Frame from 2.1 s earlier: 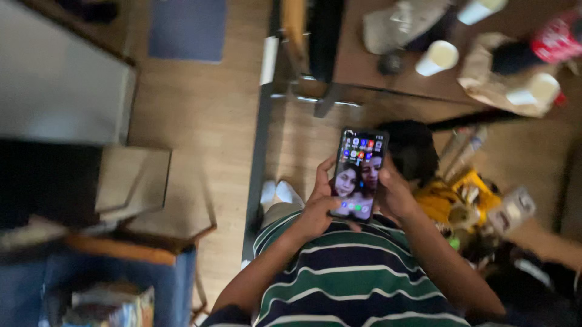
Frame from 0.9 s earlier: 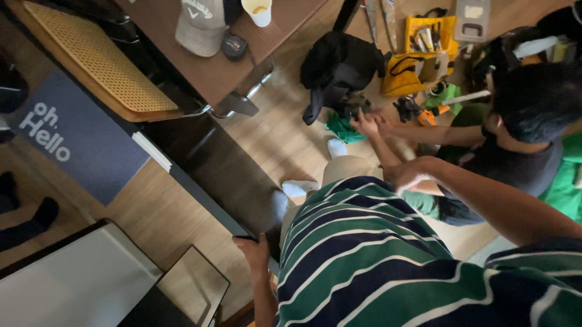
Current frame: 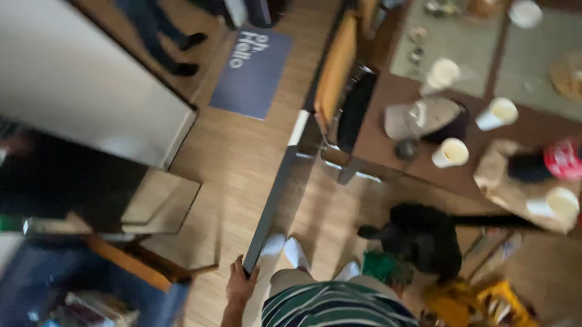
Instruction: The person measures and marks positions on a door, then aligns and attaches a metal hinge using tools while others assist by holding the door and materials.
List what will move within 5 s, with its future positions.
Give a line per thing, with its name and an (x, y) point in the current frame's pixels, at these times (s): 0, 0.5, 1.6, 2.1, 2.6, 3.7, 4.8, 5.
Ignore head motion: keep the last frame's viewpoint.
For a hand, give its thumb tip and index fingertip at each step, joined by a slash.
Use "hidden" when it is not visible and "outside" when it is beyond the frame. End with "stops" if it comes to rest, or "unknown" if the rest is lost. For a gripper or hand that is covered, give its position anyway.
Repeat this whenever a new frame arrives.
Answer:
dark door with white tape patches: (284, 173) (286, 162) (292, 173) (288, 186) (287, 187) (302, 156) stops
left hand: (257, 264)/(239, 252) (260, 256)/(245, 250) (266, 245)/(239, 250) (268, 257)/(247, 270) (260, 251)/(245, 269) (275, 241)/(263, 247) (270, 245)/(258, 248) (271, 244)/(258, 248)
right hand: (365, 271)/(360, 237) (355, 243)/(347, 212) (296, 171)/(293, 149) (294, 176)/(288, 156) (296, 173)/(292, 153) (287, 200)/(283, 188) stops

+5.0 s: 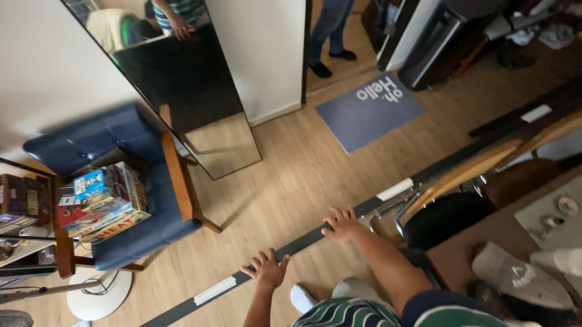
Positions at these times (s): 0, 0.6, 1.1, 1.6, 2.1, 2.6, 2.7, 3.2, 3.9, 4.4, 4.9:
dark door with white tape patches: (366, 207) (367, 205) (368, 205) (367, 205) (367, 203) (365, 208) (366, 207) (362, 202) (415, 183) (413, 175) (410, 178)
left hand: (287, 256)/(269, 250) (289, 271)/(268, 251) (286, 272)/(269, 250) (284, 272)/(268, 250) (286, 271)/(271, 251) (283, 275)/(266, 254) (283, 275)/(265, 254) (281, 265)/(272, 251) (312, 241)/(309, 233) (317, 243)/(314, 232) (316, 244)/(312, 233)
right hand: (323, 232)/(326, 220) (324, 233)/(326, 220) (324, 232)/(326, 220) (323, 232)/(324, 219) (324, 231)/(325, 219) (322, 235)/(324, 223) (322, 234)/(323, 222) (337, 243)/(330, 208) (390, 195)/(385, 191) (393, 195)/(388, 194) (393, 196)/(388, 196)

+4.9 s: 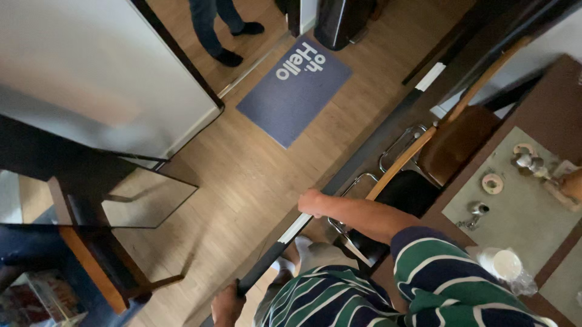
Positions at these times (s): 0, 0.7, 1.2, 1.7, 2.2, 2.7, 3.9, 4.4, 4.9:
dark door with white tape patches: (332, 188) (333, 180) (270, 246) (229, 285) (294, 235) (296, 221) (285, 222) stops
left hand: (243, 295)/(239, 281) (242, 293)/(233, 277) (228, 304)/(203, 297) (216, 288)/(200, 280) (234, 300)/(222, 297) (236, 295)/(217, 289) (222, 297)/(206, 300) stops
right hand: (320, 212)/(315, 213) (318, 208)/(313, 207) (315, 214)/(293, 193) (250, 274)/(244, 248) (271, 270)/(263, 244) (257, 271)/(255, 245) (245, 268)/(248, 248) stops

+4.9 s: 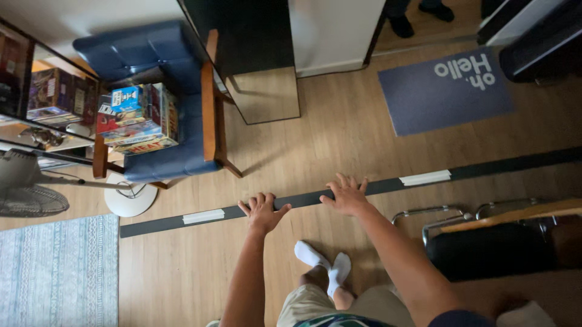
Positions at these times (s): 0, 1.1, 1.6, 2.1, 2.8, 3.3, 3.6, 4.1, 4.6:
dark door with white tape patches: (385, 186) (368, 187) (358, 187) (366, 181) (421, 235) (422, 196) (403, 196) (420, 184) (432, 205)
left hand: (291, 207)/(273, 198) (292, 215)/(274, 198) (292, 215)/(272, 196) (290, 213)/(276, 193) (298, 223)/(291, 211) (248, 221)/(233, 210) (243, 227)/(236, 217) (240, 216)/(246, 205) (235, 225)/(241, 213)
right hand: (322, 200)/(329, 187) outside outside outside (362, 273)/(376, 253) (337, 240)/(333, 205) (343, 237)/(336, 203) (349, 226)/(345, 192) (356, 274)/(360, 257)

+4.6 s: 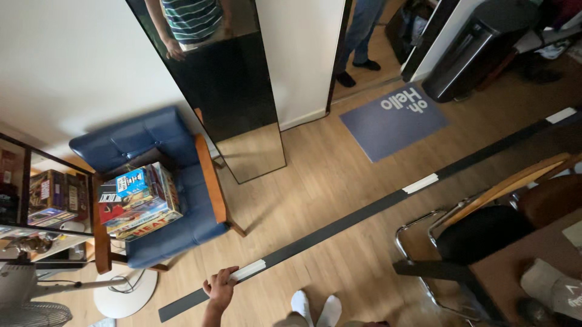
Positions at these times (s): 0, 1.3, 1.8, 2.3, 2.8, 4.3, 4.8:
dark door with white tape patches: (387, 203) (454, 167) (453, 172) (454, 178) (461, 182) (447, 168) (444, 166)
left hand: (239, 275)/(241, 263) (348, 238)/(332, 216) (339, 233)/(333, 226) (331, 230)/(326, 227) (336, 232)/(330, 226) (356, 230)/(342, 227) (344, 225)/(334, 219)
right hand: (355, 281)/(353, 266) outside outside outside (432, 36)/(427, 37) (387, 204)/(382, 190) (381, 209)/(379, 191)

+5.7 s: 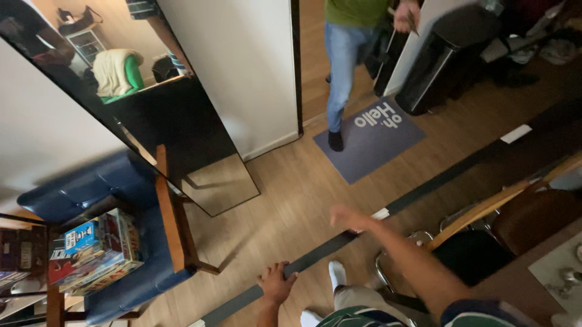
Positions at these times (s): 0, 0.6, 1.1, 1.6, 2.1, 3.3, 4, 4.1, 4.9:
dark door with white tape patches: (397, 205) (393, 205) (342, 242) (348, 218) (341, 218) (342, 240) stops
yellow pencil: hidden (419, 58) (440, 142) (374, 256) (398, 235) (403, 224) (400, 222) (401, 223) (388, 233)
left hand: (296, 276)/(287, 265) (296, 277)/(285, 265) (285, 294)/(272, 270) (241, 302)/(231, 289) (239, 304)/(229, 288) (304, 281)/(292, 265) stops
right hand: (327, 224)/(328, 217) (395, 68)/(398, 58) (432, 163)/(442, 154) (360, 271)/(365, 251) (393, 231)/(393, 225) (392, 215)/(393, 214) (392, 215)/(393, 213) (392, 214)/(393, 213) (377, 227)/(378, 224)

